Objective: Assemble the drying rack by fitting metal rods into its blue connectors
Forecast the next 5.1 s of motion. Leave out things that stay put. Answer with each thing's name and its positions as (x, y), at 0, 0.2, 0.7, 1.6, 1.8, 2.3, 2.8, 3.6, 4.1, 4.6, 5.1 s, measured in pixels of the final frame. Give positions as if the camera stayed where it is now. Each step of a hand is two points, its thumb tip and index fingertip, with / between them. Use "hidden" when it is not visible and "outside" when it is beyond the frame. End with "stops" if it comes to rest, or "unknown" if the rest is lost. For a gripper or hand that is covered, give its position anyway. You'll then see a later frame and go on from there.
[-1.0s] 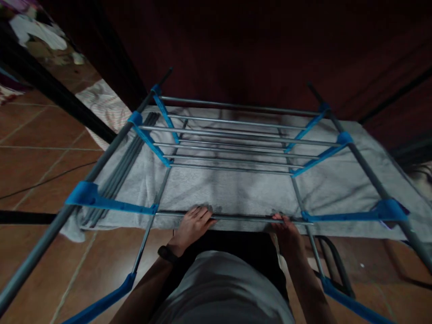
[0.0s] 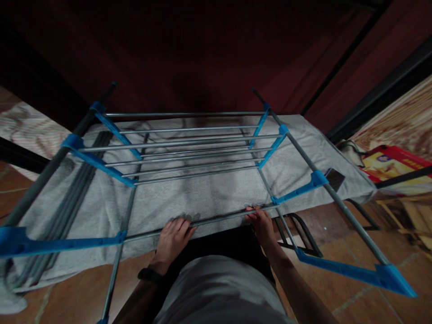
grey metal rod: (208, 221) (209, 220) (205, 224) (209, 219) (204, 215) (207, 204) (209, 201) (208, 199) (211, 198) stops
left hand: (193, 228)/(190, 225) (193, 228)/(191, 226) (191, 232)/(192, 227) (190, 229)/(192, 224) (192, 223)/(194, 219) (185, 213)/(190, 206) (182, 211)/(184, 208) (180, 211)/(182, 207) (182, 211)/(184, 203) (173, 210)/(177, 204) (161, 209)/(165, 205)
right hand: (256, 208)/(255, 209) (256, 208)/(255, 209) (256, 214)/(255, 213) (257, 202)/(256, 204) (249, 199)/(249, 199) (246, 194)/(247, 196) (244, 194)/(246, 192) (244, 191)/(244, 190) (245, 192)/(247, 190) (249, 191)/(248, 189) (252, 190)/(250, 186)

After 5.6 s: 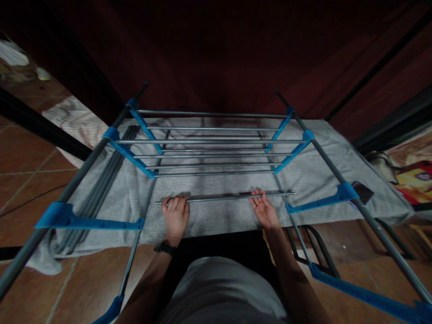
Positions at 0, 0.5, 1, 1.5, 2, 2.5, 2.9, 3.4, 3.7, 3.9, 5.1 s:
grey metal rod: (226, 198) (224, 198) (220, 197) (218, 199) (215, 200) (215, 200) (215, 200) (215, 200) (213, 200) (210, 201) (210, 200)
right hand: (263, 194)/(262, 193) (263, 194)/(261, 191) (268, 194)/(266, 188) (266, 193)/(264, 192) (265, 194)/(263, 194) (263, 195)/(263, 194) (263, 195)/(263, 194) (278, 195)/(266, 192) (281, 196)/(269, 195) (282, 197)/(270, 195) (266, 195)/(263, 192)

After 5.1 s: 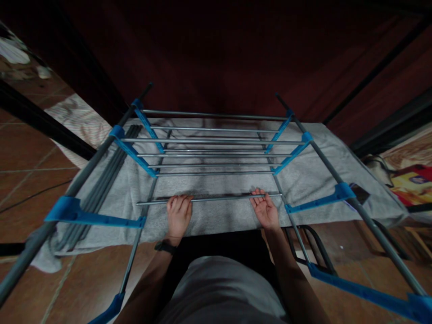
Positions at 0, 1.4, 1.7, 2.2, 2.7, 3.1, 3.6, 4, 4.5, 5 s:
grey metal rod: (211, 199) (214, 198) (215, 199) (216, 199) (218, 200) (220, 201) (220, 200) (222, 201) (220, 199) (230, 184)
left hand: (191, 204)/(194, 199) (194, 205)/(197, 199) (194, 206)/(198, 200) (196, 207)/(199, 200) (200, 208)/(202, 202) (201, 209)/(202, 203) (202, 209)/(202, 204) (197, 208)/(199, 204) (194, 206)/(197, 202) (188, 198)/(192, 192)
right hand: (266, 195)/(263, 192) (252, 198)/(253, 197) (252, 196)/(254, 199) (243, 198)/(245, 198) (242, 199)/(243, 198) (241, 198)/(243, 201) (243, 200)/(244, 198) (244, 199)/(247, 202) (240, 200)/(241, 197) (220, 189)/(216, 185)

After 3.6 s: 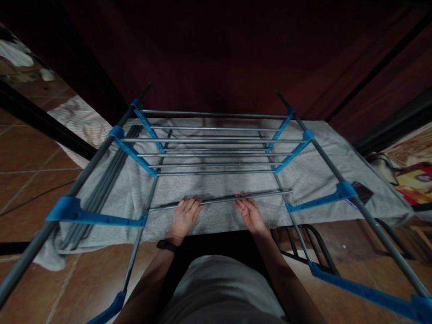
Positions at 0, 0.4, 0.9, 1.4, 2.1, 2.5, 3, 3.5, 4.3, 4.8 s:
grey metal rod: (221, 200) (222, 201) (220, 199) (230, 183) (216, 132) (200, 189) (216, 194) (218, 196) stops
left hand: (202, 208)/(203, 203) (198, 207)/(200, 203) (194, 206)/(197, 201) (188, 198)/(192, 191) (198, 200)/(203, 191) (189, 194)/(189, 191) (166, 200)/(163, 196) (142, 201)/(154, 197) (144, 201)/(149, 201) (143, 202)/(146, 201)
right hand: (243, 199)/(245, 197) (244, 199)/(247, 201) (240, 199)/(241, 196) (220, 189)/(215, 185) (232, 172)/(227, 166) (218, 191)/(212, 186) (223, 197)/(217, 192) (222, 199)/(217, 194) (276, 193)/(284, 187) (283, 192)/(286, 190)

